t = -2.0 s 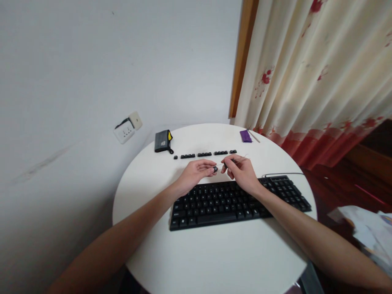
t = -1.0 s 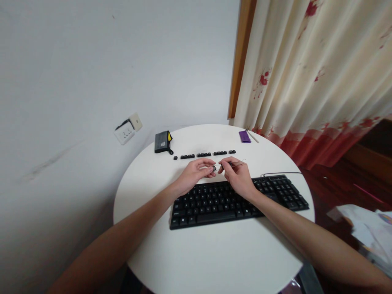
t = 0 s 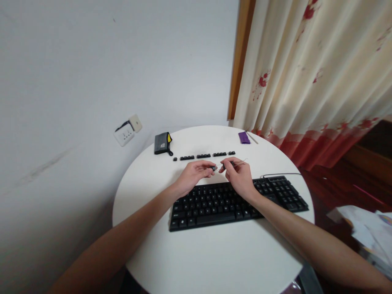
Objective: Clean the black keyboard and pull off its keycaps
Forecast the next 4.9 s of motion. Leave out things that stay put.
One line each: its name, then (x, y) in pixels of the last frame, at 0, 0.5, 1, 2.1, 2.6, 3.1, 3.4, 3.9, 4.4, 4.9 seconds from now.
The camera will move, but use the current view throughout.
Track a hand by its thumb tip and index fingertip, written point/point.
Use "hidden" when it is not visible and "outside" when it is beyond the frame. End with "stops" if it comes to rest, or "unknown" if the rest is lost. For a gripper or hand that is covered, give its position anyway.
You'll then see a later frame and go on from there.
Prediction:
wire keycap puller: (228, 166) (235, 164) (229, 169) (229, 170) (229, 171) (240, 152) (245, 144) (243, 149) stops
black keycap: (214, 168) (212, 167) (214, 169) (215, 170) (215, 170) (226, 156) (240, 148) (237, 153) stops
left hand: (214, 171)/(216, 166) (212, 167)/(213, 163) (215, 172)/(214, 167) (215, 173)/(213, 168) (215, 174)/(214, 170) (211, 165)/(213, 166) stops
right hand: (224, 160)/(221, 164) (230, 158)/(227, 167) (216, 172)/(216, 168) (216, 172)/(217, 169) (216, 174)/(216, 172) (227, 158)/(227, 155) (241, 149)/(240, 147) (240, 154)/(238, 152) stops

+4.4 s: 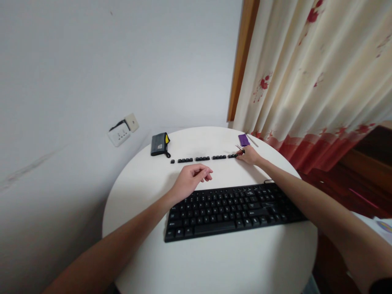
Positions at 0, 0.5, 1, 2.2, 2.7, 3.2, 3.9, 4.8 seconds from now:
wire keycap puller: (241, 152) (241, 152) (233, 152) (241, 148) (240, 150) (241, 151) (247, 142) (250, 154)
left hand: (210, 170)/(212, 174) (210, 170)/(212, 174) (210, 171)/(212, 175) (210, 171)/(213, 175) (210, 170)/(212, 175) (210, 171)/(213, 175) (206, 167)/(209, 170) (198, 188)/(197, 189)
right hand: (238, 157)/(236, 155) (238, 157)/(238, 154) (231, 159)/(228, 154) (236, 155)/(236, 152) (237, 159)/(235, 155) (238, 158)/(236, 156) (240, 146)/(239, 142) (253, 141)/(242, 151)

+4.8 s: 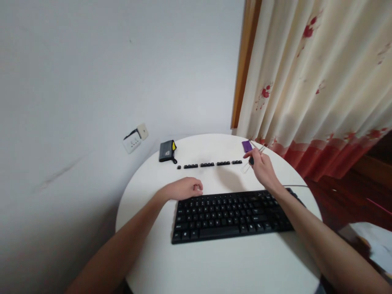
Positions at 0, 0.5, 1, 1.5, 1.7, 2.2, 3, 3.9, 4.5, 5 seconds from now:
black keyboard: (239, 214) (245, 213) (261, 215) (264, 215) stops
wire keycap puller: (252, 159) (238, 172) (212, 196) (199, 198) (201, 197) (198, 199) (218, 185) (221, 186) (219, 188) (219, 189)
black keycap: (180, 203) (180, 203) (180, 203) (180, 203) (180, 203) (190, 197) (206, 186) (177, 173) stops
left hand: (203, 192)/(202, 193) (187, 202)/(185, 202) (200, 205)/(201, 204) (195, 207)/(195, 205) (195, 207)/(198, 205) (193, 207)/(196, 206) (210, 191)/(212, 184) (180, 175)/(178, 174) stops
right hand: (255, 147)/(244, 156) (235, 166)/(233, 172) (207, 190)/(210, 197) (193, 197)/(196, 207) (194, 197)/(197, 206) (195, 202)/(195, 207) (217, 179)/(218, 185) (218, 180)/(218, 186) (216, 182)/(217, 189) (215, 183)/(216, 190)

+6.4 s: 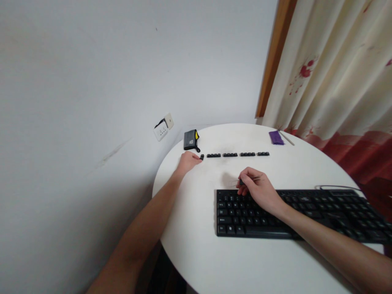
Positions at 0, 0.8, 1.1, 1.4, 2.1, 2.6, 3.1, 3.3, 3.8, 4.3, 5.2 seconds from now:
wire keycap puller: (243, 181) (235, 189) (224, 190) (235, 189) (246, 180) (245, 180) (244, 181) (245, 182) (245, 179) (245, 180) (247, 171)
black keycap: (226, 199) (226, 199) (227, 199) (227, 198) (232, 181) (234, 180) (232, 181) (231, 179) (231, 177) (233, 177) (230, 168)
left hand: (201, 161)/(200, 161) (222, 190)/(225, 188) (218, 191)/(221, 191) (220, 192)/(225, 191) (229, 179)/(232, 177) (236, 182)/(239, 180) (237, 181)/(235, 187) (232, 176)/(235, 183) (231, 172)/(237, 177) (235, 173)/(238, 179) (228, 166)/(233, 170)
right hand: (240, 174)/(241, 182) (228, 183)/(230, 193) (219, 189)/(218, 191) (230, 189)/(228, 194) (243, 175)/(242, 180) (244, 174)/(241, 180) (242, 177)/(240, 184) (245, 175)/(242, 181) (246, 172)/(242, 177) (245, 173)/(241, 179) (251, 165)/(245, 169)

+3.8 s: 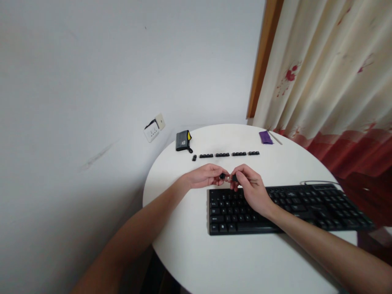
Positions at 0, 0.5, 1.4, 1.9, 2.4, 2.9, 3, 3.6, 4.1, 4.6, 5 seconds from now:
wire keycap puller: (236, 178) (236, 179) (238, 170) (238, 171) (253, 165) (228, 163) (225, 160) (203, 160) (203, 159) stops
black keycap: (223, 176) (224, 177) (222, 168) (223, 169) (221, 165) (220, 163) (218, 159) (200, 164) (199, 162) stops
left hand: (222, 172)/(229, 177) (227, 173)/(230, 179) (220, 166)/(225, 170) (222, 168)/(223, 170) (220, 164)/(224, 167) (222, 160)/(224, 162) (216, 155)/(219, 160) (192, 164)/(191, 162) stops
right hand: (237, 172)/(233, 176) (236, 173)/(232, 178) (241, 165)/(236, 169) (241, 165)/(236, 169) (261, 157)/(248, 164) (221, 167)/(219, 163) (217, 163)/(217, 161) (201, 166)/(203, 164) (202, 163)/(205, 162) stops

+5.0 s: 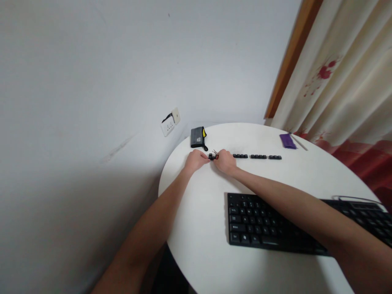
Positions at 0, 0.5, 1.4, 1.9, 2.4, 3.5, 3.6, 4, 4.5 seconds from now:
wire keycap puller: (217, 155) (217, 155) (251, 157) (255, 188) (255, 191) (263, 179) (263, 178) (261, 180) (265, 177)
black keycap: hidden hidden (245, 203) (245, 203) hidden (246, 181) (246, 177) stops
left hand: (209, 161)/(208, 160) (209, 161)/(207, 160) (209, 161)/(207, 161) (234, 170)/(235, 170) (238, 194)/(236, 193) (244, 176)/(246, 180) (245, 173)/(246, 175) (247, 177)/(247, 177) (247, 174)/(244, 174)
right hand: (217, 160)/(218, 158) (216, 160)/(218, 158) (250, 143)/(243, 155) (247, 179)/(252, 191) (242, 189)/(249, 202) (256, 179)/(254, 184) (258, 176)/(255, 181) (254, 177)/(249, 182) (259, 175)/(253, 173)

